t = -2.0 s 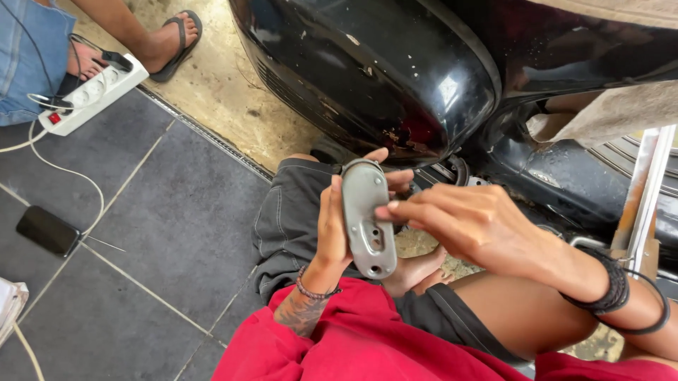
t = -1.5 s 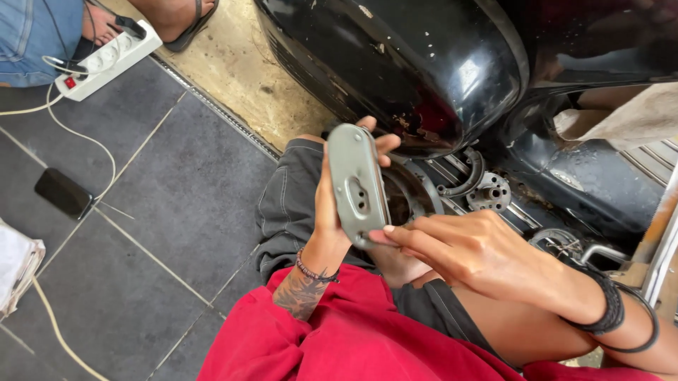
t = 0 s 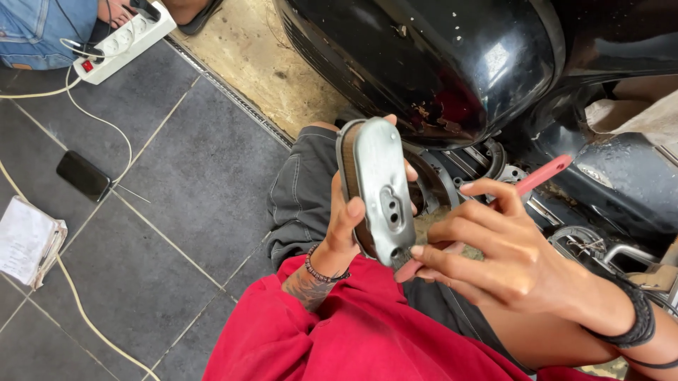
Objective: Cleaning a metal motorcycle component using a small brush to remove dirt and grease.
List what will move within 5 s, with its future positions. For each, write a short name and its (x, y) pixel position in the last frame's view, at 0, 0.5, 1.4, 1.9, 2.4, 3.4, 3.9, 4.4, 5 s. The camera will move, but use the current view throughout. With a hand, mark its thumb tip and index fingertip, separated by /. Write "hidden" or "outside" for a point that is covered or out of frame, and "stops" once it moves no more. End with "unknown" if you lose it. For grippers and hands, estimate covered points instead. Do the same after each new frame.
oval metal air filter: (376, 192) (381, 185) (377, 200) (355, 196) (361, 207) (382, 203) (362, 185) (383, 206) (409, 223)
small red-handled brush: (484, 215) (415, 252) (424, 233) (424, 248) (428, 238) (424, 220) (413, 242) (423, 246) (444, 223)
left hand: (357, 207)/(386, 126) (366, 199)/(393, 141) (390, 251)/(358, 142) (357, 249)/(320, 136) (354, 258)/(331, 144) (354, 217)/(375, 145) (329, 186)/(366, 141) (358, 222)/(383, 139) (384, 234)/(429, 178)
right hand: (425, 265)/(420, 249) (433, 263)/(437, 240) (442, 251)/(428, 226) (436, 261)/(437, 243) (436, 257)/(436, 240) (439, 239)/(439, 219) (438, 256)/(430, 237) (445, 250)/(440, 229) (463, 232)/(461, 214)

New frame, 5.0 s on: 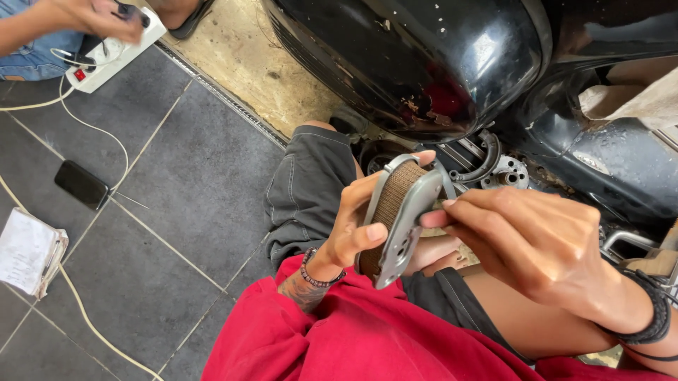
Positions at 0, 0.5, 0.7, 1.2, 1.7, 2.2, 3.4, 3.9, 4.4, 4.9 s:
oval metal air filter: (400, 220) (401, 224) (402, 224) (402, 222) (406, 223) (409, 226) (424, 225) (420, 221) (429, 217) (417, 213)
small red-handled brush: (435, 219) (558, 194) (557, 206) (555, 201) (544, 187) (521, 211) (533, 194) (498, 208) (473, 216) (449, 244)
left hand: (375, 232)/(419, 174) (380, 228)/(434, 174) (379, 228)/(435, 178) (385, 223)/(438, 172) (384, 222)/(441, 184) (382, 226)/(443, 185) (403, 222)/(437, 204) (406, 250)/(432, 198) (427, 268)/(431, 166) (436, 258)/(413, 164)
right hand: (455, 227)/(451, 209) (478, 213)/(451, 214) (463, 215)/(439, 229) (455, 223)/(440, 226) (463, 213)/(440, 225) (445, 233)/(422, 247) (476, 210)/(457, 208) (470, 216)/(467, 206) (476, 224)/(477, 204) (455, 248)/(459, 227)

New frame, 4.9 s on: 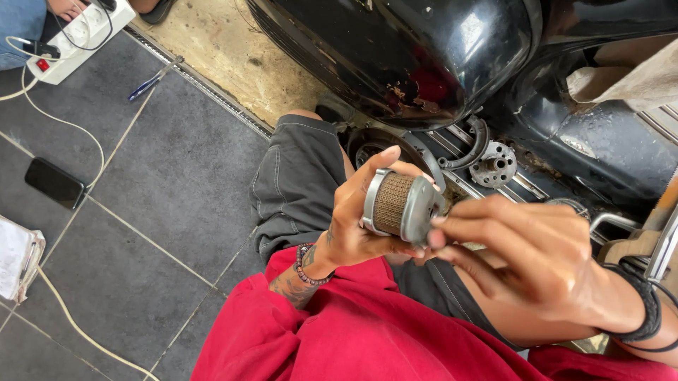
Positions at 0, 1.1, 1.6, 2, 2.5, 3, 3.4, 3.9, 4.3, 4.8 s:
oval metal air filter: (404, 208) (414, 215) (416, 215) (415, 213) (397, 206) (396, 210) (427, 226) (400, 209) (405, 208) (382, 206)
small red-handled brush: (438, 239) (443, 245) (451, 240) (449, 236) (473, 216) (472, 220) (481, 226) (437, 228) (432, 247) (421, 231)
left hand: (426, 253)/(398, 158) (433, 258)/(408, 164) (433, 264)/(417, 166) (433, 262)/(415, 162) (417, 258)/(398, 154) (415, 262)/(395, 156) (437, 276)/(435, 173) (416, 263)/(400, 162) (415, 262)/(413, 174) (394, 256)/(381, 158)
right hand: (444, 243)/(447, 222) (449, 248)/(459, 226) (456, 248)/(466, 221) (454, 234)/(464, 217) (454, 214)/(453, 199) (451, 217)/(450, 202) (468, 226)/(482, 207) (448, 235)/(457, 219) (444, 255)/(450, 237) (431, 242)/(439, 225)

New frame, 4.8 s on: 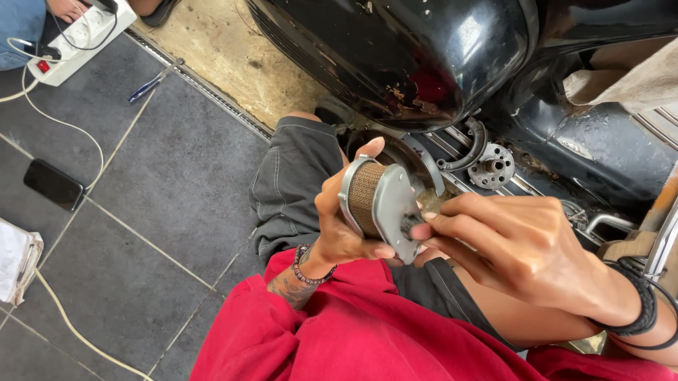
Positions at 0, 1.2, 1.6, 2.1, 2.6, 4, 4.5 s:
oval metal air filter: (382, 205) (404, 240) (394, 248) (393, 254) (389, 231) (395, 212) (405, 220)
small red-handled brush: (422, 231) (458, 234) (500, 194) (523, 190) (507, 192) (446, 258) (454, 255)
left hand: (394, 255)/(382, 158) (378, 266)/(420, 187) (381, 268)/(425, 192) (373, 271)/(426, 204) (368, 246)/(413, 180) (414, 247)/(371, 176) (424, 253)/(383, 180)
right hand: (431, 242)/(439, 225) (451, 229)/(461, 216) (468, 220)/(457, 216) (492, 230)/(454, 214) (432, 226)/(418, 231) (437, 245)/(447, 229) (444, 245)/(456, 224)

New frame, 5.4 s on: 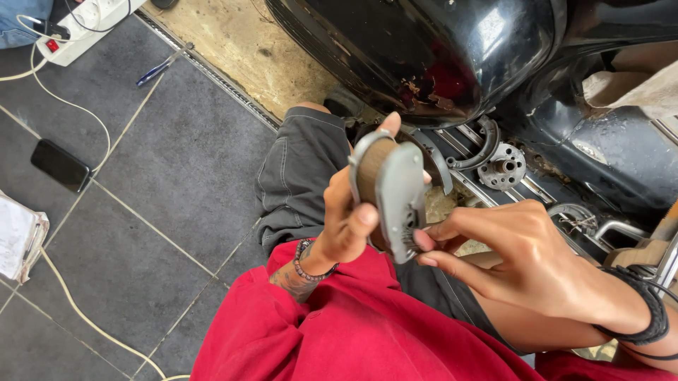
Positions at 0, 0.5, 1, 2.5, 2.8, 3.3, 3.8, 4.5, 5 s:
oval metal air filter: (392, 195) (378, 172) (402, 172) (402, 180) (406, 184) (424, 203) (431, 209) (438, 208) (417, 210)
small red-handled brush: (424, 240) (408, 256) (541, 176) (575, 215) (486, 212) (505, 212) (488, 221) (460, 227) (448, 232)
left hand: (377, 212)/(400, 150) (344, 149)/(403, 127) (375, 185)/(424, 133) (373, 224)/(429, 153) (389, 242)/(434, 145) (425, 231)/(437, 173) (446, 241)/(439, 173) (414, 227)/(423, 148) (403, 229)/(403, 138)
right hand: (433, 260)/(435, 245) (427, 270)/(419, 256) (482, 213)/(469, 189) (498, 241)/(471, 216) (505, 212)/(504, 196) (507, 231)/(528, 183) (490, 238)/(501, 208) (466, 239)/(475, 216) (477, 241)/(462, 222)

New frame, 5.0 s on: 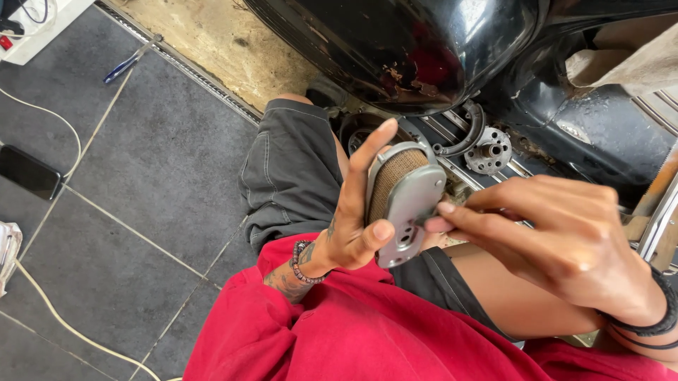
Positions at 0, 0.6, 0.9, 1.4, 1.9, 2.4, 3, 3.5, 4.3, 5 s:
oval metal air filter: (406, 203) (406, 196) (403, 187) (412, 192) (407, 186) (419, 196) (435, 209) (433, 209) (411, 181) (411, 184)
small red-handled brush: (439, 224) (431, 217) (494, 216) (523, 213) (442, 209) (513, 224) (538, 191) (546, 189) (534, 210) (431, 221)
left hand: (392, 224)/(388, 129) (387, 201)/(398, 119) (387, 186)/(399, 114) (396, 191)/(410, 115) (388, 177)/(406, 108) (407, 191)/(424, 121) (433, 198)/(457, 151) (431, 197)/(456, 151) (390, 178)/(392, 110) (390, 183)/(388, 111)
right hand: (468, 232)/(452, 214) (457, 222)/(448, 207) (450, 236)/(435, 214) (468, 224)/(450, 204) (464, 220)/(450, 196) (463, 232)/(442, 216) (467, 238)/(442, 226) (474, 237)/(442, 229) (467, 236)/(444, 211) (444, 239)/(442, 209)

